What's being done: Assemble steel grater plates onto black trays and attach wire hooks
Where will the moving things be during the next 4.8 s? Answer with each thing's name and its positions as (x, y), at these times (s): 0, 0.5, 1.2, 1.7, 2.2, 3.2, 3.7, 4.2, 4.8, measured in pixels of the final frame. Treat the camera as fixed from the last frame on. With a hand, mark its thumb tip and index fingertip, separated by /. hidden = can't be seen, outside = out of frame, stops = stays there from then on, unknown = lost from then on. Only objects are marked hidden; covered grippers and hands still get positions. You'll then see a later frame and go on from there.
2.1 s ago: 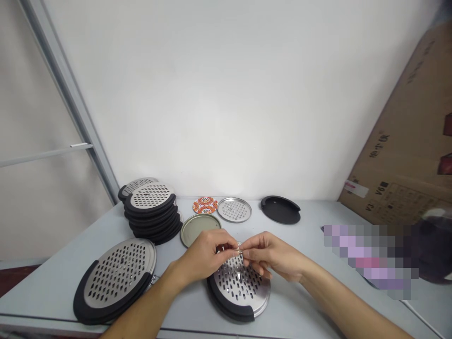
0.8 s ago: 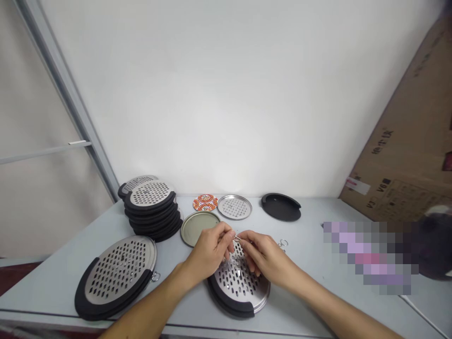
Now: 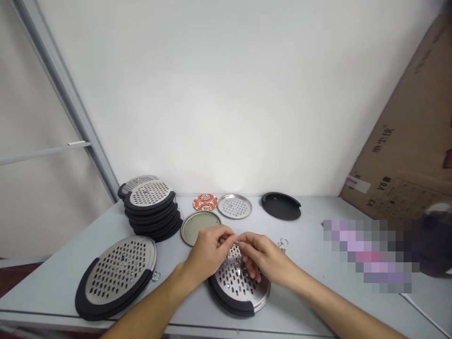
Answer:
black tray with steel grater plate: (239, 280) (239, 280) (239, 280) (239, 280) (239, 280) (239, 276) (239, 276) (238, 275) (232, 259)
small wire hook: (237, 240) (238, 243) (237, 246) (238, 245) (237, 243) (252, 239) (252, 243) (249, 243) (258, 233)
left hand: (237, 236)/(237, 243) (237, 237)/(238, 245) (237, 239)/(238, 246) (237, 240)/(239, 247) (233, 233)/(233, 238) (236, 244)/(234, 232) (231, 239)/(227, 243) (229, 232)/(225, 236) (237, 242)/(235, 228)
right hand: (238, 242)/(240, 254) (236, 244)/(245, 257) (236, 244)/(239, 258) (239, 247)/(245, 261) (239, 242)/(242, 255) (252, 236)/(252, 240) (255, 244)/(253, 247) (246, 240)/(250, 248) (254, 228)/(253, 220)

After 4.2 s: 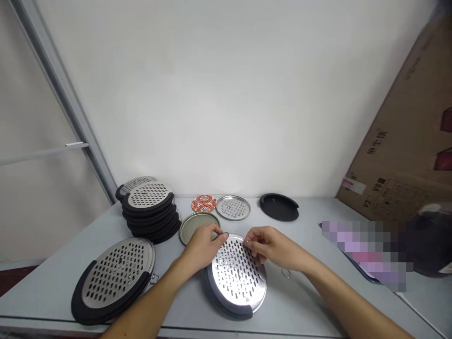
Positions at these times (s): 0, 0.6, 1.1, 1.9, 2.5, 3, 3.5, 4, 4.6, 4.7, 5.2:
black tray with steel grater plate: (237, 276) (231, 260) (240, 272) (241, 290) stops
small wire hook: (248, 244) (256, 234) (256, 231) (249, 239) (244, 244) (244, 245) (243, 246) (239, 234) (239, 238) stops
left hand: (228, 233)/(224, 237) (235, 243)/(234, 229) (258, 296)/(270, 242) (241, 259)/(257, 254) (225, 245)/(236, 239) (227, 247)/(238, 245) (228, 250)/(238, 248) (231, 237)/(236, 239) (234, 234)/(234, 231) (233, 234)/(236, 230) (239, 239)/(241, 239)
right hand: (245, 241)/(249, 249) (253, 229)/(252, 221) (257, 231)/(247, 226) (243, 247)/(238, 242) (242, 250)/(240, 250) (243, 253)/(241, 254) (242, 249)/(238, 248) (244, 224)/(237, 221) (240, 235)/(233, 225) (238, 241)/(231, 228) (239, 237)/(240, 237)

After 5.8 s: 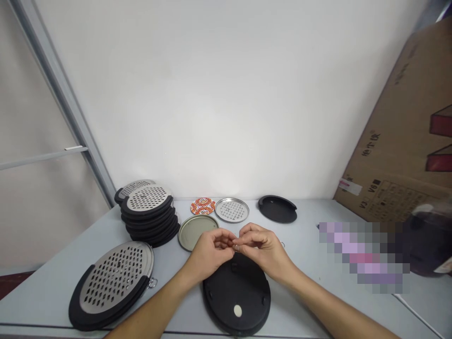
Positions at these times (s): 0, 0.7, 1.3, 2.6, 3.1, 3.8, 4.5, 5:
left hand: (234, 251)/(238, 241) (229, 242)/(233, 241) (232, 240)/(233, 237) (225, 247)/(233, 250) (224, 248)/(233, 250) (225, 247)/(232, 249) (226, 248)/(233, 252) (229, 248)/(237, 253)
right hand: (236, 245)/(234, 245) (239, 246)/(237, 246) (238, 241)/(235, 244) (243, 250)/(238, 256) (242, 252)/(234, 254) (242, 252)/(235, 254) (242, 252)/(237, 258) (244, 252)/(239, 258)

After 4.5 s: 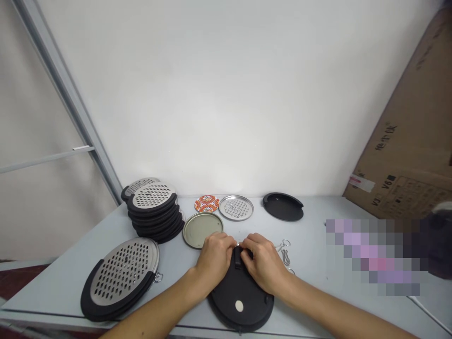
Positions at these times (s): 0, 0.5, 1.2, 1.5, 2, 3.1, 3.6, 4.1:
black tray with steel grater plate: (240, 287) (240, 288) (240, 288) (240, 289) (242, 289) (253, 293) (230, 271) (240, 282)
small wire hook: (237, 244) (239, 245) (240, 245) (240, 246) (239, 239) (248, 240) (225, 222) (229, 227)
left hand: (230, 245)/(237, 250) (233, 245)/(240, 251) (233, 246)/(243, 249) (231, 246)/(242, 246) (233, 239)/(242, 238) (246, 243)/(253, 245) (235, 223)/(239, 230) unknown
right hand: (246, 250)/(241, 255) (248, 250)/(243, 255) (249, 248)/(244, 252) (250, 248)/(244, 250) (242, 235)/(242, 237) (253, 220)/(244, 227) (244, 226)/(232, 238) (243, 250)/(241, 258)

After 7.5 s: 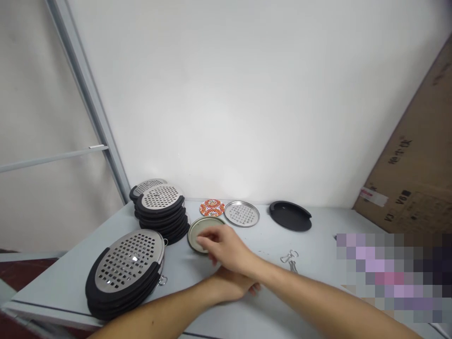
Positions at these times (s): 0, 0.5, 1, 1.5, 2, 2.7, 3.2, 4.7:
olive-green round metal tray: (206, 234) (208, 233) (212, 236) (246, 266) (247, 275) (246, 276) (243, 280) (243, 280)
orange patterned disc with gray spiked side: (211, 208) (211, 208) (211, 208) (211, 208) (211, 208) (211, 208) (212, 209) (242, 239)
left hand: (257, 274)/(254, 266) (234, 246)/(237, 233) (237, 252)/(240, 241) (251, 259)/(259, 255) (229, 245)/(235, 244) (231, 238)/(232, 244) (225, 227)/(222, 223) (233, 224)/(236, 214)
right hand: (198, 239)/(198, 248) (252, 239)/(250, 245) (252, 243)/(248, 246) (264, 250)/(259, 248) (271, 256)/(272, 263) (268, 257)/(271, 264) (257, 252)/(268, 265) (262, 223)/(260, 221)

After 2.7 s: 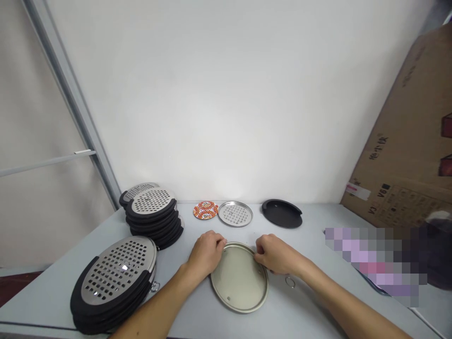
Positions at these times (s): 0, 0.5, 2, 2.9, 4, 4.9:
orange patterned disc with gray spiked side: (206, 210) (205, 211) (234, 240) (248, 274) (244, 276) (236, 277)
left hand: (223, 239)/(225, 246) (218, 229)/(215, 224) (224, 225)/(227, 216) (222, 250)/(228, 243) (220, 248)/(225, 254) (220, 245)/(228, 247)
right hand: (260, 256)/(262, 262) (249, 252)/(260, 264) (253, 223)/(251, 221) (250, 250)/(245, 250) (249, 262)/(245, 253) (245, 261)/(244, 259)

